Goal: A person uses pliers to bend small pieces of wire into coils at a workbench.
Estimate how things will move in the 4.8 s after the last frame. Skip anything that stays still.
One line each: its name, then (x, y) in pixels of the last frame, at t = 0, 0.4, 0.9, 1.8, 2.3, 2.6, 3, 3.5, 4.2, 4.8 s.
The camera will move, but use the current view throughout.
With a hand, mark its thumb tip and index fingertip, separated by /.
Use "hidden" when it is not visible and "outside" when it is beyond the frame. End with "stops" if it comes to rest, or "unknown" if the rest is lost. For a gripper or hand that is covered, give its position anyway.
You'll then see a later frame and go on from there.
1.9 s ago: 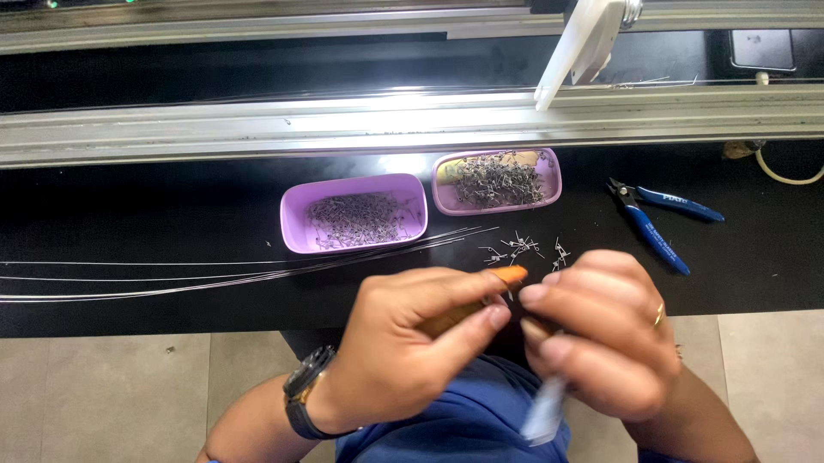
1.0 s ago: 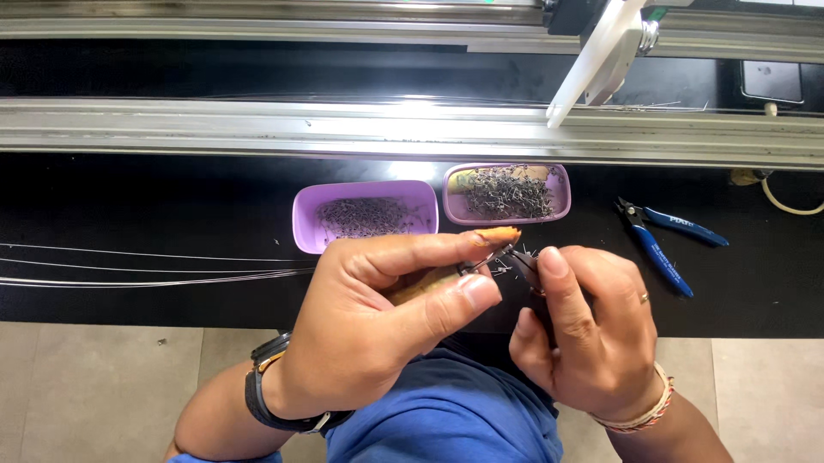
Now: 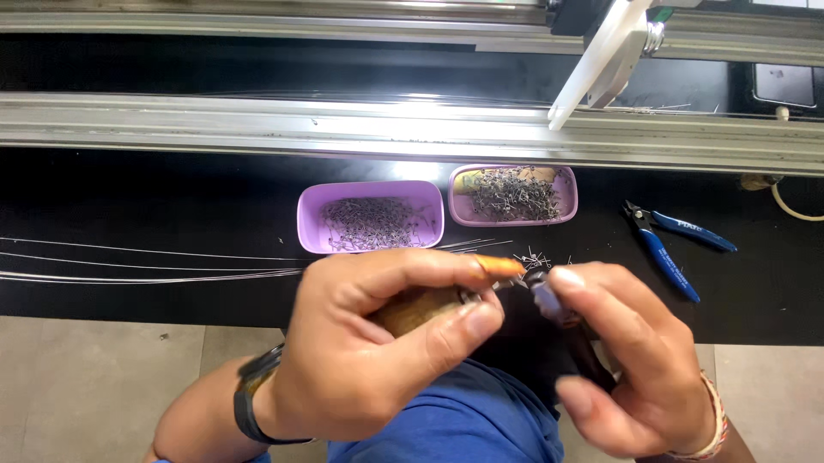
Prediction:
flat-nose pliers with black handles: (566, 324) (548, 315) (558, 339) (552, 351) (539, 389) (510, 396) (510, 403) (515, 302) (605, 257) (505, 264)
wooden-handled winding tool: (425, 307) (452, 283) (422, 306) (420, 318) hidden hidden hidden (356, 273) (315, 263) (343, 256)
small coiled wire piece: (518, 280) (513, 279) (506, 278) (500, 316) (382, 425) (400, 432) (409, 435) (423, 244) hidden hidden
left hand: (489, 317)/(493, 286) (492, 303)/(490, 283) (476, 315)/(494, 274) (487, 334)/(490, 306) (378, 435)/(392, 399) (384, 446)/(396, 412) (392, 452)/(408, 413) (419, 276)/(429, 243) (370, 233)/(374, 202) (368, 238)/(372, 202)
right hand: (569, 386)/(566, 280) (533, 344)/(556, 279) (578, 380)/(534, 293) (559, 393)/(532, 313) (534, 382)/(507, 392) (500, 390)/(468, 401) (502, 373)/(460, 404) (525, 341)/(505, 264) (569, 281)/(576, 227) (515, 270)/(504, 251)

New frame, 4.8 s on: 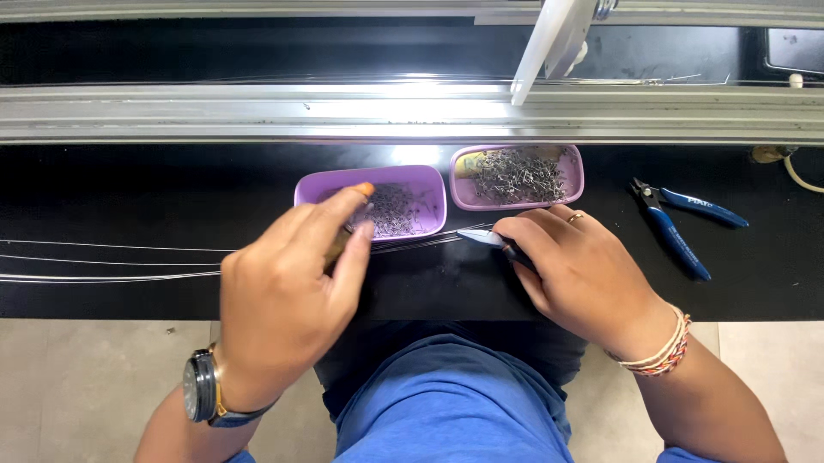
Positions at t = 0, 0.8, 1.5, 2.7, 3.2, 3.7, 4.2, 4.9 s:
flat-nose pliers with black handles: (505, 247) (610, 313) (578, 340) (531, 282) (552, 313) (566, 314) (535, 301) (556, 325)
wooden-handled winding tool: (337, 244) (482, 311) (476, 319) (420, 289) (415, 301) (429, 296) (445, 292) (405, 305)
small coiled wire piece: hidden (539, 260) (530, 292) (500, 248) (510, 268) (498, 267) (497, 246) (497, 275)
left hand: (363, 224)/(365, 187) (516, 289)/(519, 266) (520, 309)/(530, 278) (482, 296)/(488, 242) (481, 310)/(489, 268) (478, 283)/(486, 246) (459, 323)/(494, 286) (467, 316)/(484, 274)
right hand: (515, 252)/(503, 233) (558, 282)/(579, 274) (559, 312)/(546, 300) (527, 313)/(548, 256) (565, 361)/(549, 269) (558, 358)/(575, 271) (521, 330)/(547, 274) (561, 381)/(544, 282)

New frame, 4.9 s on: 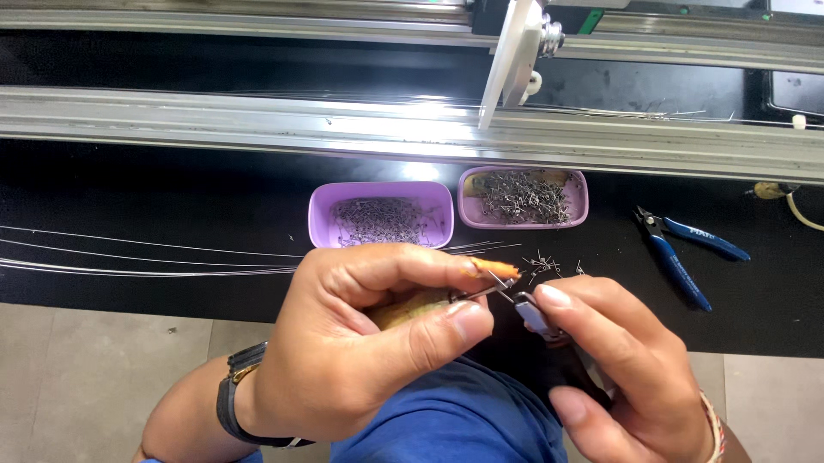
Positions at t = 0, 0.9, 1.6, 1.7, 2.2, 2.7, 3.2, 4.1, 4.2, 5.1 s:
flat-nose pliers with black handles: (559, 340) (597, 367) (508, 391) (508, 395) (681, 355) (541, 300) (553, 282) (579, 314) (564, 322) (566, 350)
wooden-handled winding tool: (417, 307) (389, 328) (337, 338) (329, 340) (290, 347) (335, 333) (370, 323) (434, 321) (420, 313) (420, 333)
small coiled wire piece: (505, 284) (452, 332) (410, 415) (410, 419) hidden hidden hidden hidden hidden hidden
small coiled wire piece: hidden hidden hidden hidden hidden hidden hidden (510, 296) (498, 287) (484, 302)
left hand: (475, 321)/(493, 283) (466, 359)/(439, 324) (396, 431)/(407, 396) (396, 435)/(407, 400) (379, 346)/(363, 327) (336, 244)/(342, 220) (421, 322)/(424, 282) (485, 336)/(493, 299) (475, 325)/(480, 289) (475, 322)/(478, 284)
right hand: (562, 395)/(548, 297) (606, 399)/(584, 325) (498, 377)/(462, 400) (505, 376)/(461, 398) (649, 355)/(674, 281) (550, 306)/(530, 291) (537, 283)/(533, 265) (590, 366)/(541, 294) (566, 372)/(533, 272) (563, 399)/(566, 301)

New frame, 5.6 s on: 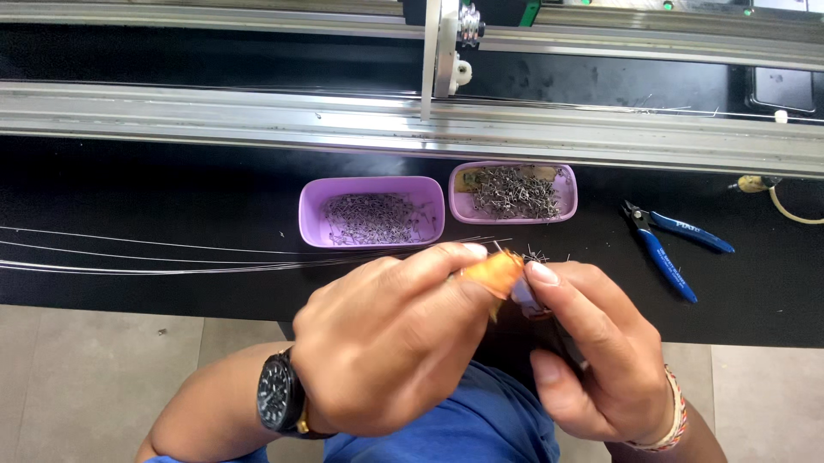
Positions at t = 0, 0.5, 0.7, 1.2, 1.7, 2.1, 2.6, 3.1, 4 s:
flat-nose pliers with black handles: (543, 322) (553, 330) (556, 341) (568, 343) (527, 349) (541, 332) (526, 278) (563, 272) (538, 257)
wooden-handled winding tool: (425, 305) (419, 305) (417, 305) hidden hidden hidden (390, 250) (375, 254) (390, 275)
small coiled wire piece: (500, 248) (524, 276) (500, 294) (424, 348) (433, 372) (450, 304) (468, 229) (443, 218) hidden
small coiled wire piece: (487, 252) (487, 252) (487, 252) (487, 252) (487, 252) (487, 252) (487, 252) (487, 252) (504, 256)
left hand: (486, 299)/(499, 275) (496, 287)/(502, 286) (501, 313)/(507, 303) (424, 352)/(429, 327) (427, 379)/(431, 349) (454, 346)/(443, 319) (462, 256)/(468, 228) (438, 239)/(446, 214) (426, 263)/(435, 226)
right hand: (544, 361)/(542, 278) (559, 365)/(544, 292) (576, 379)/(548, 305) (598, 357)/(545, 335) (528, 346)/(483, 347) (575, 355)/(520, 323) (533, 321)/(516, 242) (542, 316)/(543, 220) (510, 266)/(512, 251)

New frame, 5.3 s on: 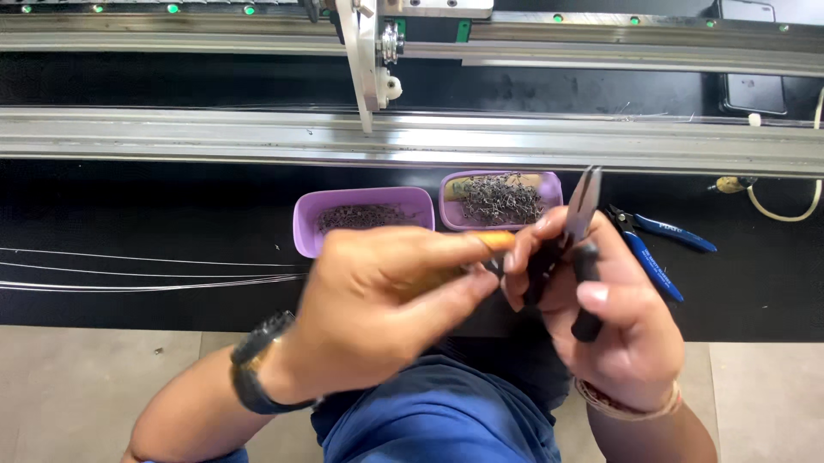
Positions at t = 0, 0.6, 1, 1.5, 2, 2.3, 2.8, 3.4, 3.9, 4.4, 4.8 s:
flat-nose pliers with black handles: (570, 240) (532, 270) (548, 309) (545, 302) (559, 309) (535, 303) (546, 320) (539, 316) (590, 311) (551, 326) (529, 334)
wooden-handled winding tool: (435, 277) (416, 261) (413, 277) (413, 279) (429, 276) (440, 273) (411, 293) (417, 285) (404, 289) hidden hidden
small coiled wire piece: (500, 266) (495, 230) (495, 251) (498, 252) (490, 241) (485, 233) (489, 263) (494, 259) (463, 276) (417, 373) (419, 380)
left hand: (490, 280)/(509, 243) (477, 269)/(496, 217) (471, 290)/(486, 252) (476, 293)/(491, 255) (473, 270)/(478, 245) (456, 297)/(492, 263) (473, 301)/(489, 260) (481, 293)/(492, 263) (479, 312)/(469, 265) (447, 367)/(434, 332) (438, 370)/(437, 340)
right hand: (588, 296)/(541, 235) (520, 308)/(544, 238) (584, 353)/(537, 266) (551, 343)/(542, 261) (554, 355)/(566, 267) (526, 339)/(542, 271) (574, 369)/(534, 281) (547, 352)/(531, 275) (596, 357)/(581, 270) (573, 332)/(516, 324) (534, 323)/(484, 332)

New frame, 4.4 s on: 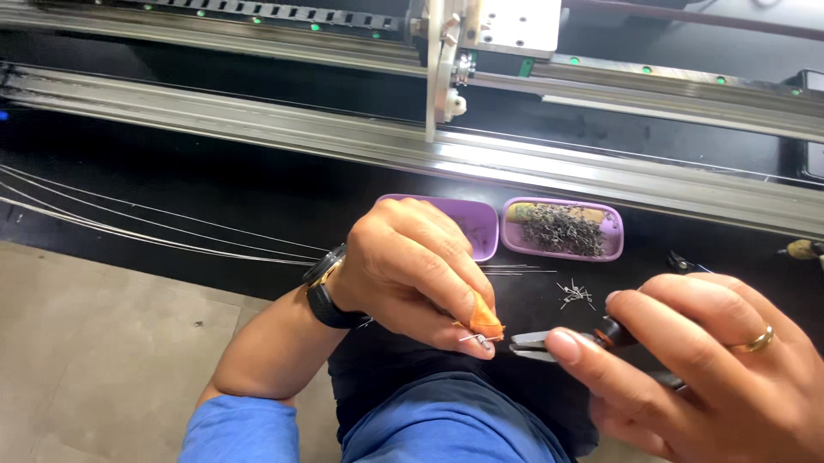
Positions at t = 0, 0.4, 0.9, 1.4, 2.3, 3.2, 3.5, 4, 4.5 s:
flat-nose pliers with black handles: (592, 345) (571, 345) (614, 288) (555, 291) (566, 310) (691, 323) (687, 363) (625, 310) (579, 311)
wooden-handled winding tool: hidden hidden hidden (451, 244) hidden (525, 340) (531, 347) (486, 284) (479, 288)
small coiled wire piece: (480, 340) (481, 349) (502, 205) (523, 234) hidden hidden hidden hidden hidden
small coiled wire piece: hidden hidden hidden hidden hidden (595, 309) (598, 315) (560, 262) (561, 270)
left hand: (490, 358)/(482, 323) (480, 360)/(482, 333) (501, 220)/(507, 203) (512, 255)/(524, 236) (411, 236)/(426, 210) (566, 345)/(581, 309) (574, 345)/(590, 318) (539, 297)/(549, 258) (532, 307)/(550, 267)
right hand: (614, 355)/(558, 335) (577, 337)/(527, 335) (611, 329)/(619, 242) (556, 331)/(549, 252) (575, 316)/(557, 297) (605, 317)/(656, 308) (613, 328)/(668, 338) (625, 371)/(589, 289) (558, 341)/(594, 288)

